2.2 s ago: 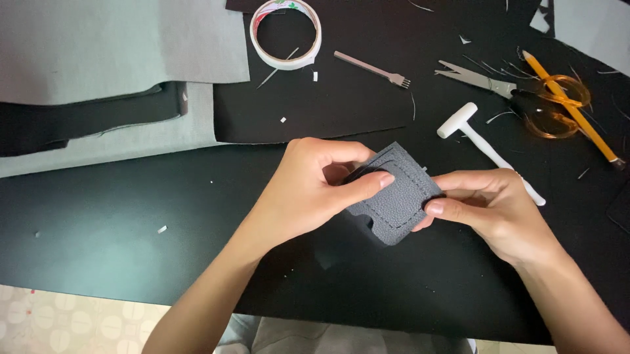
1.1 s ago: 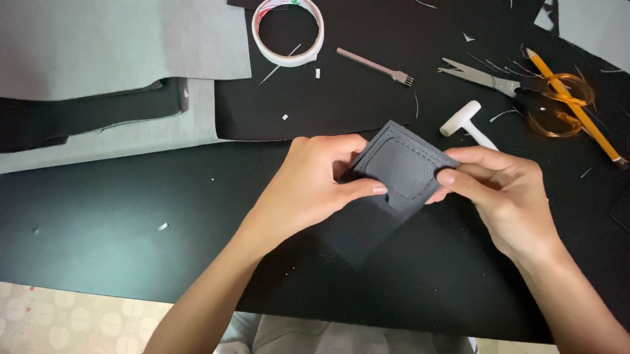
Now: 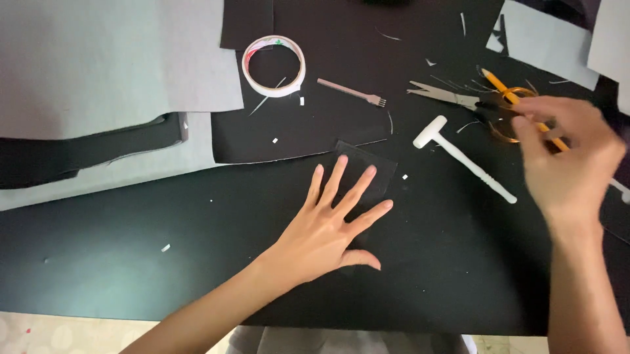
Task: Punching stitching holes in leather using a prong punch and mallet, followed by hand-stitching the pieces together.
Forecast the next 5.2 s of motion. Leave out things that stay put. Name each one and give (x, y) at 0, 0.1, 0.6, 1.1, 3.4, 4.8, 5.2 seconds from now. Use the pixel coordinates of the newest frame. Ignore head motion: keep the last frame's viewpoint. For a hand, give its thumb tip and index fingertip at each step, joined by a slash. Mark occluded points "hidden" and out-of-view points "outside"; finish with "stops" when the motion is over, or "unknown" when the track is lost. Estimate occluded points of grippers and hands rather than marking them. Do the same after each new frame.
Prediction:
dark gray leather wallet panel with stitched pocket: (354, 192) (354, 192) (354, 192) (354, 192) (354, 192) (360, 199) (355, 208)
left hand: (380, 267)/(395, 201) (380, 266)/(394, 202) (388, 271)/(401, 195) (382, 254)/(383, 199) (367, 196)/(383, 156) (348, 168)/(353, 145) (352, 176)/(351, 163)
right hand: (523, 115)/(520, 107) (502, 119)/(502, 112) (490, 111)/(489, 99) (460, 76)/(453, 92) (528, 102)/(513, 88) (397, 187)/(387, 185) (393, 194)/(382, 191)

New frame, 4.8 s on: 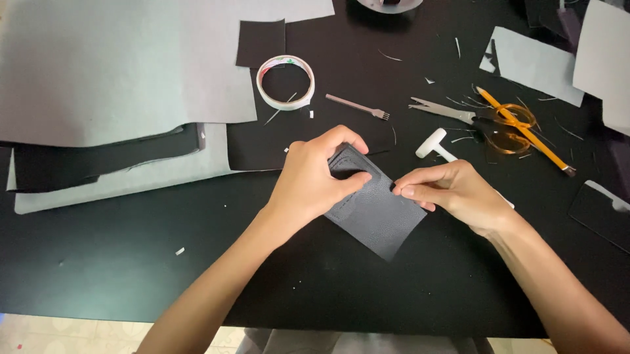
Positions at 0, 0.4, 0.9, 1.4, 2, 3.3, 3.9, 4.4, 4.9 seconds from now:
dark gray leather wallet panel with stitched pocket: (370, 205) (366, 213) (372, 213) (368, 211) (370, 211) (412, 183) (424, 198) (425, 199) (422, 183)
left hand: (359, 175)/(364, 153) (362, 183)/(362, 170) (371, 185)/(376, 180) (373, 183)/(375, 173) (378, 185)/(379, 171) (391, 181)/(392, 202) (393, 212)/(384, 233) (389, 218)/(381, 236) (384, 217)/(371, 231)
right hand: (404, 195)/(394, 193) (400, 201)/(389, 199) (414, 188)/(404, 185) (403, 194)/(398, 191) (404, 197)/(398, 189) (424, 199)/(419, 199) (441, 216)/(435, 225) (441, 217)/(436, 226) (450, 238)/(435, 238)

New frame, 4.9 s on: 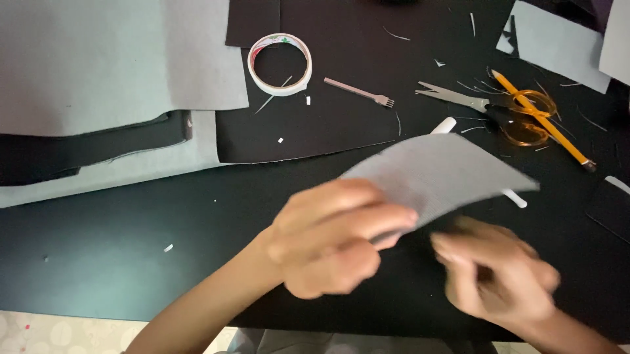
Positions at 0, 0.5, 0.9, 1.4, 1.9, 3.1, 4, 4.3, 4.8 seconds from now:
dark gray leather wallet panel with stitched pocket: (429, 181) (408, 218) (400, 213) (397, 209) (398, 207) (421, 212) (433, 245) (426, 233) (428, 228)
sewing needle with dark thread: hidden (468, 242) (452, 260) (447, 254) (448, 250) (442, 237) hidden hidden hidden
left hand: (384, 224)/(369, 239) (383, 329)/(411, 276) (381, 340)/(414, 279) (381, 305)/(410, 274) (367, 295)/(363, 303) (379, 242)/(408, 240) (411, 203)/(349, 178) (406, 197)/(345, 178) (411, 203)/(360, 178)
right hand: (457, 242)/(441, 242) (527, 252)/(472, 227) (507, 248)/(460, 238) (508, 241)/(458, 235) (504, 239)/(460, 231) (505, 224)/(454, 221) (420, 187)/(427, 207) (424, 186)/(419, 196) (429, 186)/(419, 193)

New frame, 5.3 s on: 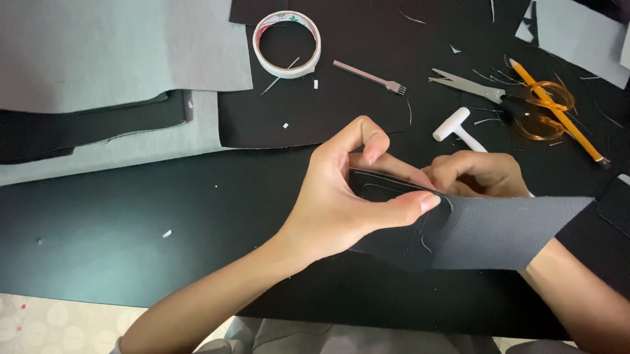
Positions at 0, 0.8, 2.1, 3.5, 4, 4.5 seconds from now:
dark gray leather wallet panel with stitched pocket: (448, 230) (447, 231) (449, 224) (457, 242) (457, 243) (470, 234)
left hand: (430, 203)/(370, 171) (430, 204)/(368, 172) (427, 198)/(374, 164) (442, 222)/(401, 182) (443, 224)/(402, 184) (452, 229)/(436, 216)
right hand: (453, 200)/(443, 200) (458, 201)/(445, 184) (479, 208)/(440, 202) (465, 226)/(450, 213) (451, 211)/(458, 213) (500, 213)/(481, 217)

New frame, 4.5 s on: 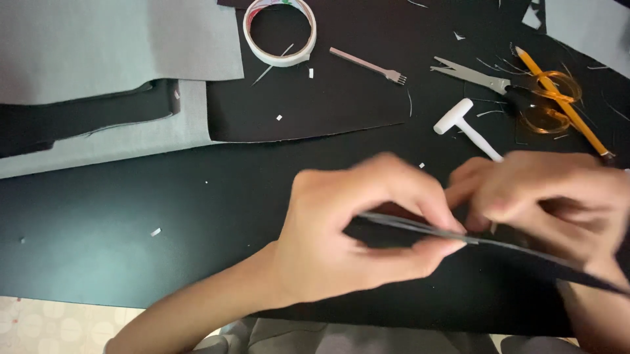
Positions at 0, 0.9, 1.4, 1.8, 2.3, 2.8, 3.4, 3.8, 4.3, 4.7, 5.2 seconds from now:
dark gray leather wallet panel with stitched pocket: (477, 246) (434, 225) (428, 233) (431, 233) (431, 233) (429, 232) (431, 233) (431, 225) (499, 252) (476, 249) (474, 243)
sewing needle with dark thread: hidden (494, 294) (499, 302) (489, 303) (485, 300) (487, 301) (486, 302) (481, 288) hidden hidden hidden
left hand: (456, 239)/(440, 225) (449, 278)/(434, 320) (413, 290)/(419, 333) (414, 277)/(433, 333) (411, 291)/(438, 320) (415, 284)/(431, 327) (424, 278)/(433, 329) (452, 288)/(438, 322) (454, 222)/(466, 243) (447, 218)/(447, 167) (450, 215)/(412, 167)
right hand: (507, 218)/(485, 220) (513, 301)/(499, 285) (514, 324)/(510, 298) (519, 317)/(502, 297) (521, 317)/(501, 292) (522, 313)/(501, 291) (519, 306)/(500, 291) (518, 303)/(489, 270) (508, 213)/(474, 212) (460, 196)/(451, 203) (455, 190)/(449, 209)

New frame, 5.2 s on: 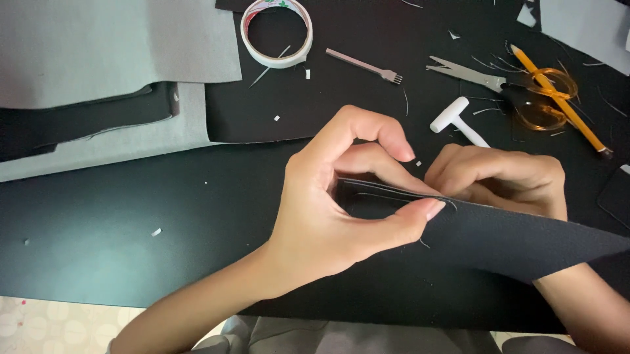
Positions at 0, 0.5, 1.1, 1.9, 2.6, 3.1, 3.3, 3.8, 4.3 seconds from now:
dark gray leather wallet panel with stitched pocket: (463, 234) (456, 242) (456, 233) (454, 226) (453, 232) (446, 240) (444, 240) (405, 194) (389, 201)
left hand: (440, 208)/(402, 161) (436, 210)/(384, 169) (431, 204)/(394, 160) (430, 202)/(412, 148) (431, 208)/(374, 175) (428, 207)/(362, 176) (423, 202)/(358, 173) (392, 159)/(337, 147) (401, 165)/(345, 151)
right hand: (449, 185)/(444, 204) (470, 200)/(443, 201) (475, 205)/(437, 204) (469, 198)/(439, 189) (482, 209)/(446, 192) (475, 201)/(445, 194) (464, 198)/(440, 177) (539, 125)/(491, 86) (418, 173)/(417, 157)

